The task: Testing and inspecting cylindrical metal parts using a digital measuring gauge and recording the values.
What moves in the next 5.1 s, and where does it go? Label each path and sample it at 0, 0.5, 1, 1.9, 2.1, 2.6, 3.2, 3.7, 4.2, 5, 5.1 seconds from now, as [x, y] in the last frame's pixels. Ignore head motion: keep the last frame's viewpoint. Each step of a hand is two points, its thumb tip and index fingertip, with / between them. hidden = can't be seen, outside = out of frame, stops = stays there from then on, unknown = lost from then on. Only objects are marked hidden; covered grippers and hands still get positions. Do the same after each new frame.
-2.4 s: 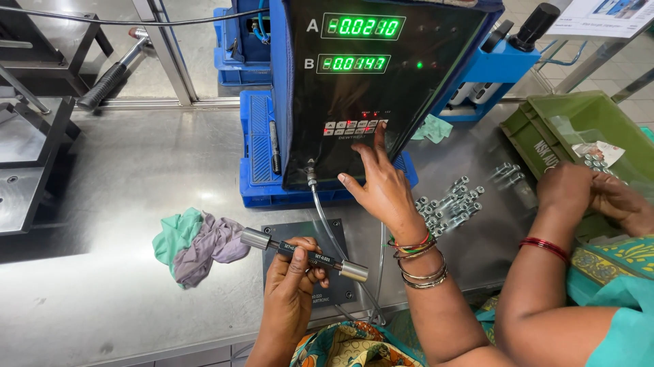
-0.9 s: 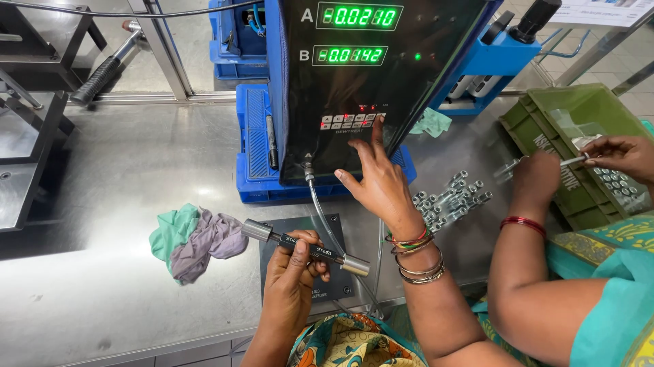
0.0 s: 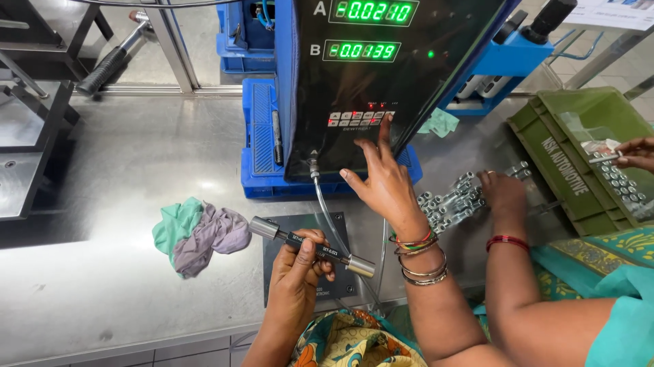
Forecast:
right hand: [344, 174]/[358, 143] [344, 174]/[358, 142] [346, 174]/[361, 142] [348, 182]/[357, 149] stops

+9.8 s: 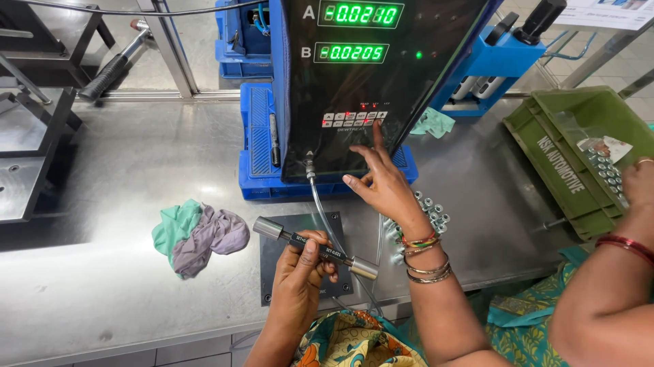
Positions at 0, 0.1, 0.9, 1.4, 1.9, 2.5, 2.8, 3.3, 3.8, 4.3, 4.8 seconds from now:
double-ended master gauge with black handle: [316, 248] [313, 247] [314, 250] [314, 248] [314, 249] [314, 249] [316, 249] [298, 227] [297, 230] [312, 230] [312, 233]
left hand: [309, 242]/[322, 240] [307, 242]/[321, 240] [307, 244]/[321, 242] [307, 243]/[321, 241] [306, 244]/[318, 242] [305, 243]/[319, 241] [308, 243]/[321, 241] [305, 226]/[309, 221] [317, 246]/[312, 239] [312, 244]/[304, 230] [307, 250]/[304, 238]
right hand: [345, 179]/[350, 149] [345, 179]/[350, 149] [346, 181]/[350, 153] [351, 181]/[355, 151] [351, 182]/[355, 153] [354, 176]/[362, 144] [348, 164]/[356, 141] [339, 238]/[324, 243] [323, 250]/[321, 240] [313, 244]/[311, 202] [305, 237]/[306, 216]

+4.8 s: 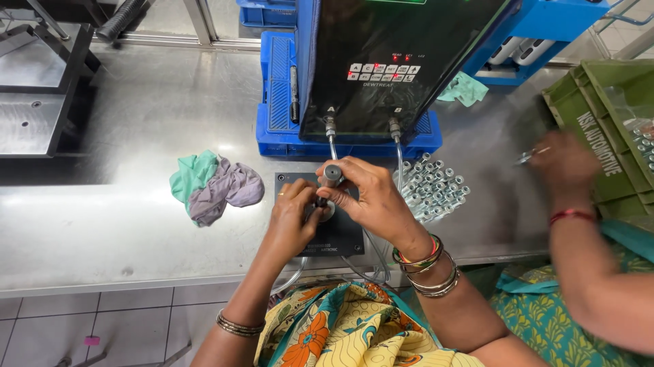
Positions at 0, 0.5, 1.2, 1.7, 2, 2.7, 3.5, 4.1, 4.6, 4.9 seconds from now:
left hand: [319, 211]/[317, 198] [321, 215]/[322, 200] [324, 217]/[328, 205] [328, 217]/[324, 211] [325, 217]/[324, 207] [322, 217]/[326, 201] stops
right hand: [319, 193]/[321, 173] [329, 199]/[327, 173] [397, 95]/[464, 58] [393, 84]/[468, 60] [391, 80]/[469, 65] [390, 81]/[464, 66] [390, 84]/[462, 63] [389, 84]/[461, 68] stops

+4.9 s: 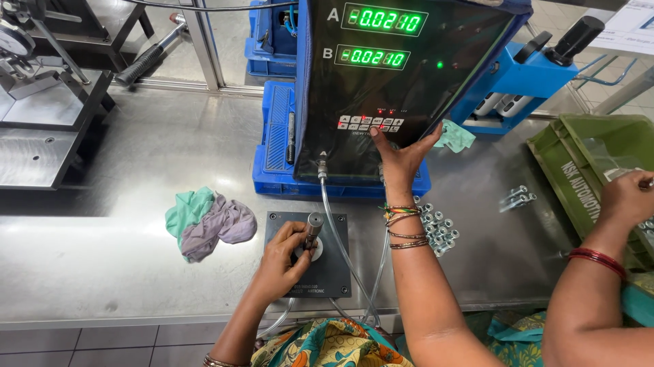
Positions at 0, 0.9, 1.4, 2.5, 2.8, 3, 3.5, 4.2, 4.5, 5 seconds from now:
double-ended master gauge with black handle: [312, 233] [312, 229] [314, 231] [251, 119] [285, 145] [288, 139] [287, 144] stops
purple cloth: [218, 225] [218, 225] [218, 225] [218, 225] [218, 225] [218, 225] [218, 225] [218, 225] [218, 225] [238, 200]
mint green cloth: [189, 211] [189, 211] [189, 211] [189, 211] [189, 211] [189, 211] [189, 211] [189, 211] [189, 211] [193, 198]
small cylindrical metal part: hidden hidden hidden [407, 262] [403, 267] [400, 270] [414, 235] [316, 243] [303, 248] [305, 243]
left hand: [307, 253]/[312, 238] [308, 250]/[313, 239] [310, 252]/[313, 237] [260, 142]/[266, 146] [288, 157]/[279, 166] [299, 152]/[287, 147] [317, 243]/[310, 233] [257, 235]/[253, 237] [268, 240]/[264, 242] [233, 211]/[222, 191]
right hand: [372, 131]/[440, 121] [374, 187]/[388, 170] [318, 244]/[308, 219] [399, 269]/[403, 254] [397, 273]/[403, 257] [394, 274]/[398, 261] [416, 229]/[416, 213] [310, 248]/[309, 228] [303, 255]/[293, 234] [304, 252]/[295, 234]

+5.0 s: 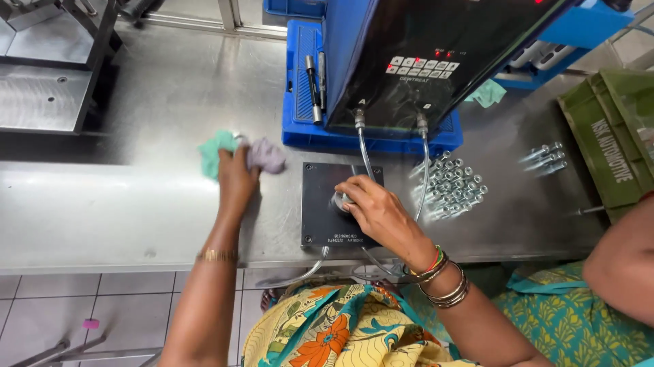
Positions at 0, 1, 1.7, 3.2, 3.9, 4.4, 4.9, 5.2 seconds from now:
purple cloth: [264, 156] [279, 166] [394, 170] hidden hidden hidden hidden hidden
mint green cloth: [216, 152] [255, 112] stops
stained mint green cloth: [486, 93] [486, 93] [486, 93] hidden [491, 113] [450, 123] [364, 142] [263, 128]
left hand: [259, 167]/[247, 146] [319, 176]/[311, 150] [342, 165]/[340, 152] unknown
right hand: [347, 209]/[339, 190] [431, 202]/[433, 192] [404, 149]/[391, 144] [479, 74]/[476, 74] [485, 98]/[478, 100] [456, 109]/[460, 98] [391, 179]/[387, 151] [372, 191]/[352, 175]

